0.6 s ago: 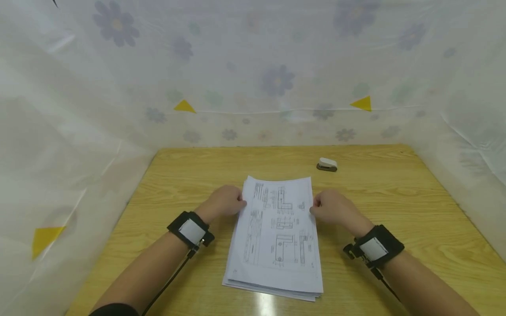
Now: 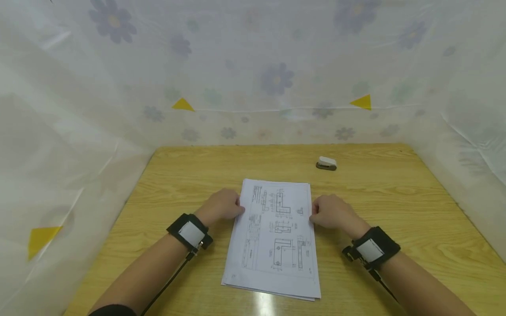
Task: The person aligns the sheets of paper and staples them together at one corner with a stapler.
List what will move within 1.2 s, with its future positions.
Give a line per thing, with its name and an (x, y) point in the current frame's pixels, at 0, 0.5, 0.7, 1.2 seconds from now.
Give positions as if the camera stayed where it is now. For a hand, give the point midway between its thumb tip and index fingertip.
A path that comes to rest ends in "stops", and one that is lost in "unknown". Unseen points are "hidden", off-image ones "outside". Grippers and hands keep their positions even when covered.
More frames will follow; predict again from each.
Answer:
left hand: (242, 212) (239, 213) (239, 216) (245, 195)
right hand: (317, 220) (315, 218) (314, 217) (320, 200)

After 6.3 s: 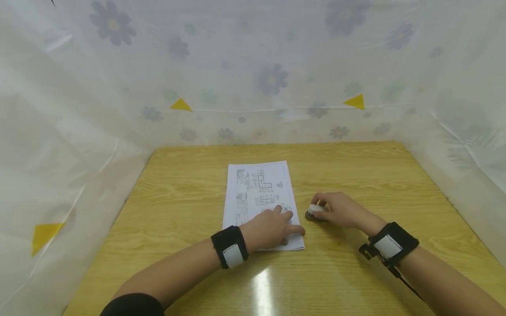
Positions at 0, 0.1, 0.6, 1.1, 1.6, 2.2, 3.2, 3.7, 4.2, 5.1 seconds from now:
small white and black stapler: (315, 212) (315, 211) (315, 212) (316, 214) (316, 218) (311, 232) (307, 231) (308, 232) (307, 231) (307, 228)
right hand: (315, 211) (314, 212) (314, 213) (315, 215) (314, 220) (310, 234) (306, 233) (308, 234) (307, 229) (307, 228)

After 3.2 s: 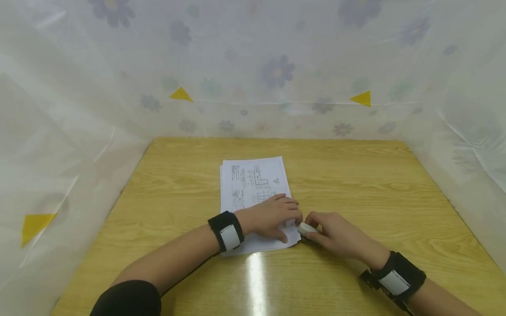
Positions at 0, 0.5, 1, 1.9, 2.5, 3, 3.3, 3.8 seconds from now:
left hand: (296, 234) (297, 235) (296, 235) (297, 234) (297, 235) (297, 234) (298, 233) (269, 196)

